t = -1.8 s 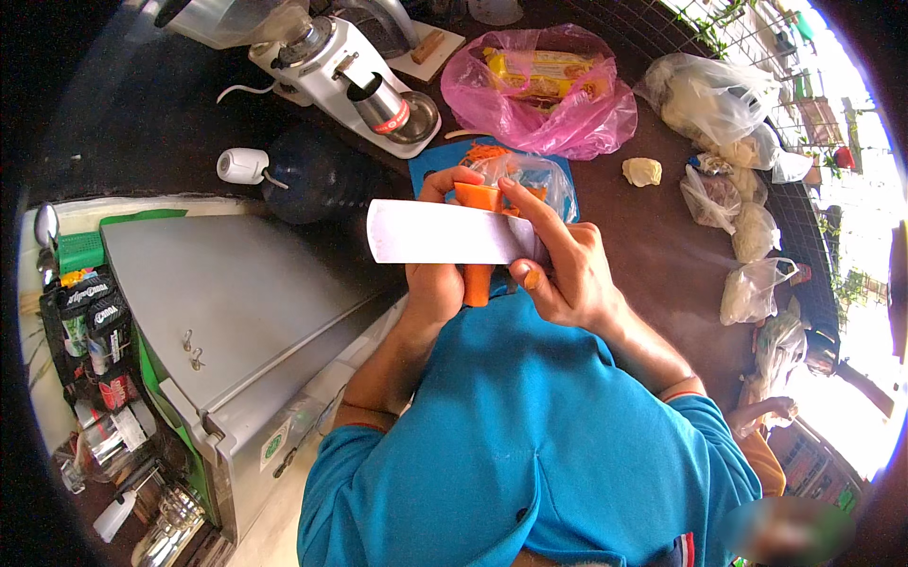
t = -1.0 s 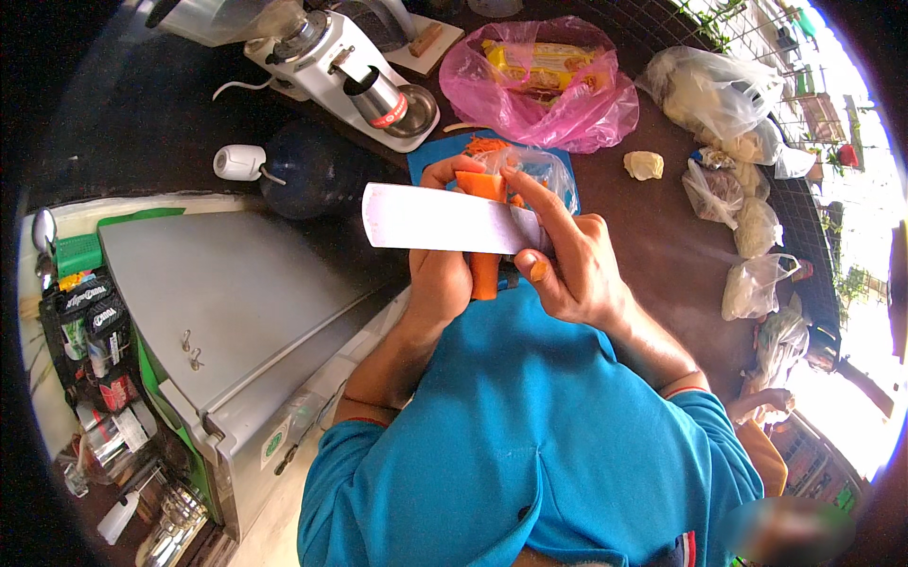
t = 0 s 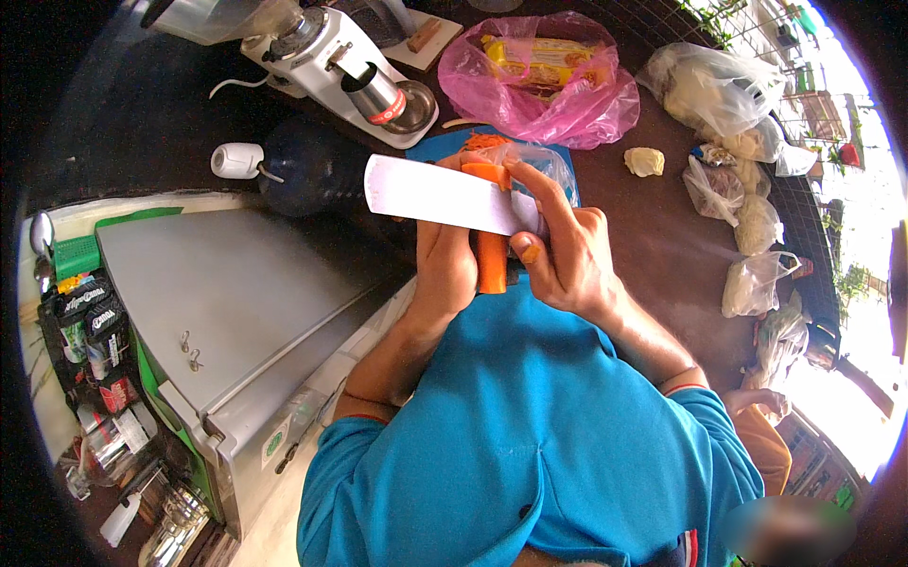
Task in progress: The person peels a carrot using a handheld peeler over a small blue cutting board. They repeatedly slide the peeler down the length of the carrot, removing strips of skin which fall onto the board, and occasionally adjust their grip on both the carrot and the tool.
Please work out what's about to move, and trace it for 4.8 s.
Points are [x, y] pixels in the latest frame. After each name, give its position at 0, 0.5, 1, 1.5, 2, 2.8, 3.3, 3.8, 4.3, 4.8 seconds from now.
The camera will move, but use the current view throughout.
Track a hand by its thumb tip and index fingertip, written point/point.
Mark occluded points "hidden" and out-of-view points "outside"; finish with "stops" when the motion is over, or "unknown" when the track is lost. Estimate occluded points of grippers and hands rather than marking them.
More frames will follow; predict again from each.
orange carrot: [491, 245] [493, 245] [491, 235] [484, 221] [475, 233] [506, 228] [476, 216] [475, 188] [481, 183] [477, 172]
wide-bladed lilac knife: [457, 197] [447, 187] [451, 167] [494, 176] [500, 175] [520, 153] [492, 180] [474, 244] [469, 275] [462, 272]
left hand: [465, 187]/[487, 167] [462, 192]/[490, 176] [470, 184]/[496, 174] [473, 192]/[487, 187] [469, 206]/[483, 202] [512, 223]/[518, 204] [452, 175]/[481, 172] [441, 165]/[474, 145] [437, 132]/[487, 169] [419, 125]/[475, 141]
right hand: [510, 240]/[517, 164] [497, 229]/[511, 171] [499, 207]/[510, 167] [524, 207]/[530, 181] [523, 211]/[542, 182] [537, 195]/[561, 178] [533, 213]/[530, 174] [518, 271]/[514, 201] [515, 292]/[505, 225] [521, 290]/[507, 221]

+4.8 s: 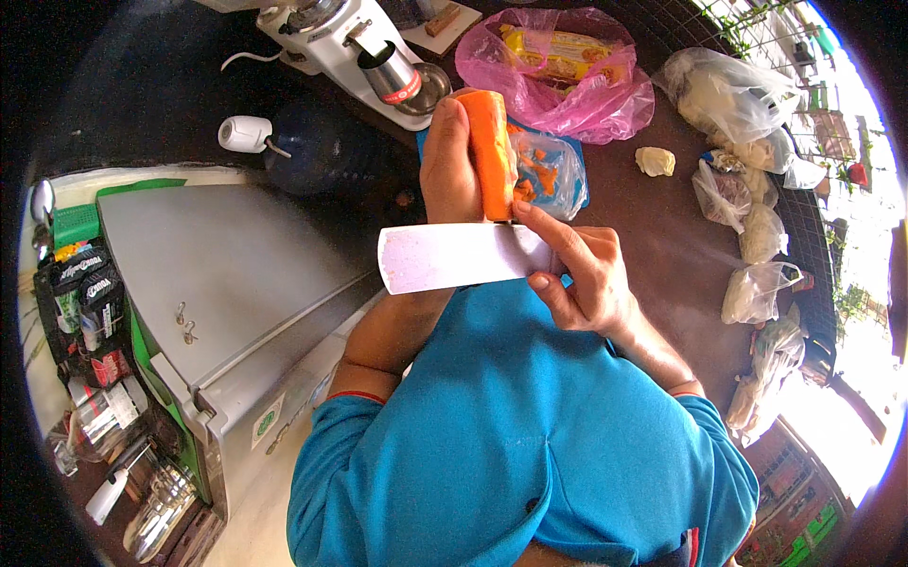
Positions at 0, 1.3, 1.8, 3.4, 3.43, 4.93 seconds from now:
wide-bladed lilac knife: [471, 254] [462, 243] [454, 238] [442, 214] [441, 214] [449, 210]
left hand: [438, 103]/[492, 124] [410, 109]/[474, 135] [422, 114]/[473, 131] [425, 129]/[482, 121] [425, 128]/[482, 120] [430, 122]/[487, 117]
right hand: [530, 276]/[521, 205] [527, 268]/[514, 200] [517, 267]/[513, 195] [503, 251]/[512, 195] [503, 251]/[513, 193] [506, 255]/[523, 153]

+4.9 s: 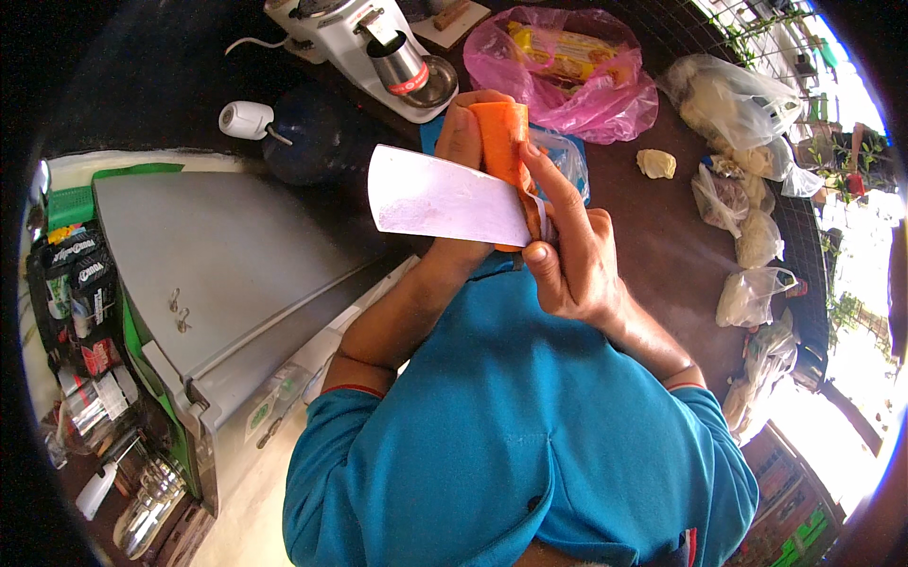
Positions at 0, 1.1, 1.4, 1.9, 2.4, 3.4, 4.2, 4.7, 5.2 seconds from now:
orange carrot: [504, 159] [500, 156] [499, 150] [504, 154] [497, 155] [489, 160] [509, 246] [500, 248] [485, 235]
wide-bladed lilac knife: [460, 200] [442, 180] [446, 178] [462, 187] [460, 203] [452, 207] [451, 197] [449, 197] [434, 178]
left hand: [443, 111]/[499, 110] [448, 121]/[497, 108] [457, 130]/[489, 116] [476, 151]/[490, 135] [480, 155]/[488, 141] [460, 155]/[480, 139] [440, 161]/[468, 149] [452, 149]/[488, 150] [462, 152]/[480, 147]
right hand: [516, 247]/[536, 146] [516, 223]/[523, 163] [515, 217]/[526, 154] [527, 226]/[528, 155] [529, 237]/[523, 155] [520, 237]/[516, 154] [521, 231]/[514, 160] [509, 235]/[520, 145] [498, 222]/[507, 153]

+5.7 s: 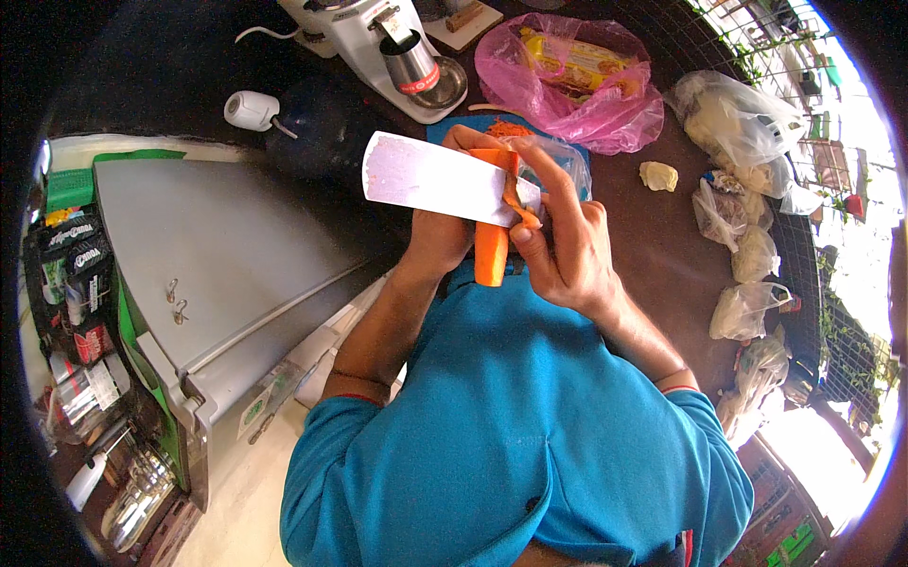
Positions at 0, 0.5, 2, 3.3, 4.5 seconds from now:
orange carrot: [492, 238] [503, 209] [513, 226] [513, 222] [507, 204]
wide-bladed lilac knife: [450, 180] [482, 134] [489, 175] [480, 170] [492, 136]
left hand: [496, 174]/[495, 158] [487, 151]/[511, 144] [500, 166]/[513, 161] [498, 155]/[513, 152] [498, 158]/[519, 153]
right hand: [509, 225]/[525, 155] [527, 191]/[535, 147] [530, 219]/[539, 163] [531, 214]/[537, 158] [536, 185]/[546, 145]

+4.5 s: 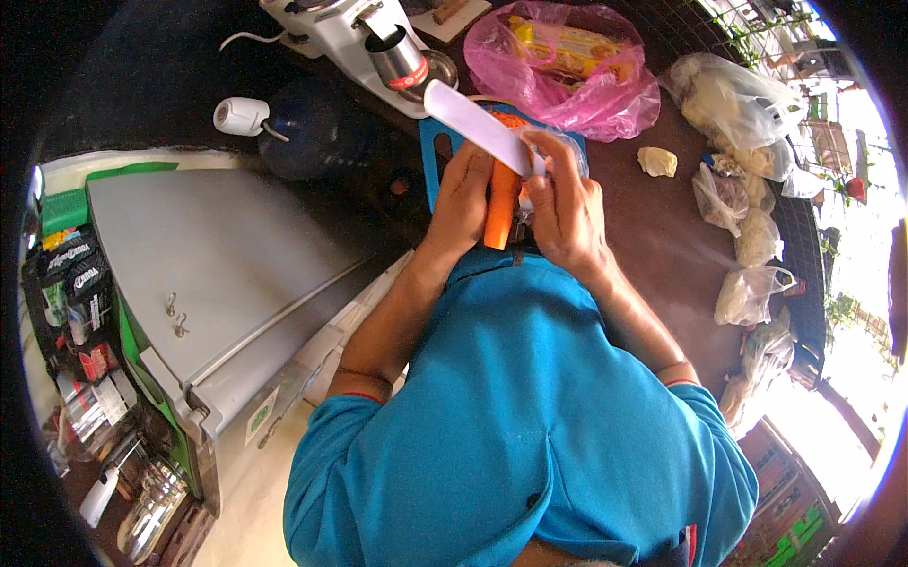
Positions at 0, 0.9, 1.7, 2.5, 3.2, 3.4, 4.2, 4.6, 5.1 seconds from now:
orange carrot: [502, 198] [491, 209] [508, 220] [512, 218] [490, 203] [488, 197] [488, 162] [483, 150] [483, 145]
wide-bladed lilac knife: [484, 130] [481, 182] [486, 171] [483, 159] [516, 152] [524, 158] [497, 210] [474, 224] [475, 225]
left hand: [490, 152]/[512, 146] [480, 165]/[494, 162] [497, 172]/[510, 164] [513, 189]/[519, 161] [479, 168]/[496, 168] [477, 165]/[495, 162] [461, 132]/[493, 134] [439, 105]/[479, 109] [436, 100]/[462, 100]
right hand: [531, 178]/[539, 137] [529, 208]/[529, 164] [530, 209]/[532, 161] [527, 204]/[533, 160] [553, 189]/[552, 168] [559, 191]/[558, 170] [545, 236]/[535, 195] [530, 249]/[519, 193] [537, 250]/[528, 189]

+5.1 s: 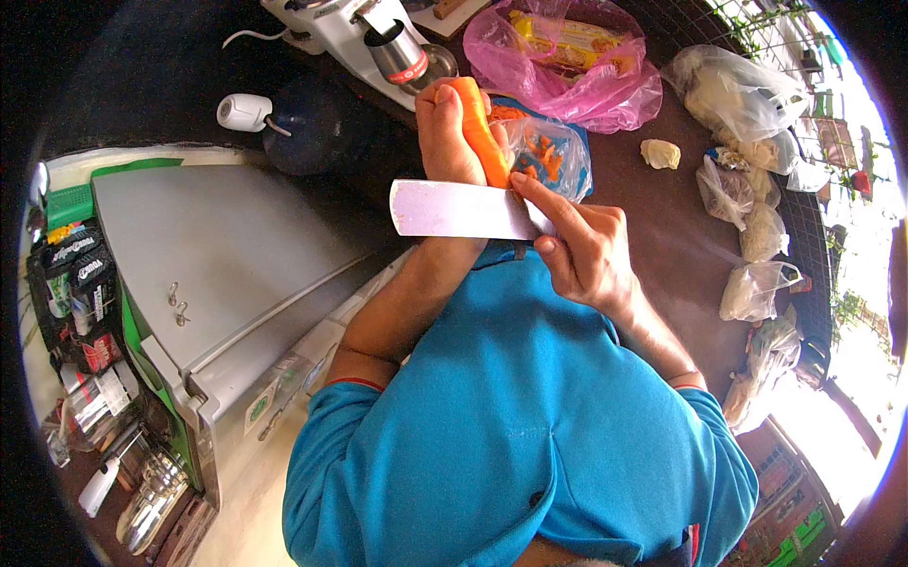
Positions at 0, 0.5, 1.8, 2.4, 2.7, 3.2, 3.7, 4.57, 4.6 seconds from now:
orange carrot: [480, 133] [482, 128] [480, 125] [486, 126] [490, 127] [496, 128] [499, 128] [515, 142] [510, 144]
wide-bladed lilac knife: [471, 211] [469, 205] [466, 195] [459, 190] [460, 193] [457, 182] [461, 177] [471, 154] [469, 156]
left hand: [431, 89]/[458, 90] [440, 86]/[460, 87] [433, 84]/[472, 85] [445, 89]/[473, 94] [449, 88]/[478, 91] [457, 92]/[492, 88] [456, 93]/[497, 91] [481, 113]/[514, 118] [478, 116]/[510, 121]
right hand: [534, 236]/[525, 176] [532, 231]/[527, 169] [525, 228]/[525, 170] [520, 224]/[522, 172] [521, 221]/[529, 165] [520, 220]/[524, 165] [514, 213]/[526, 155] [522, 197]/[536, 148] [521, 196]/[536, 149]

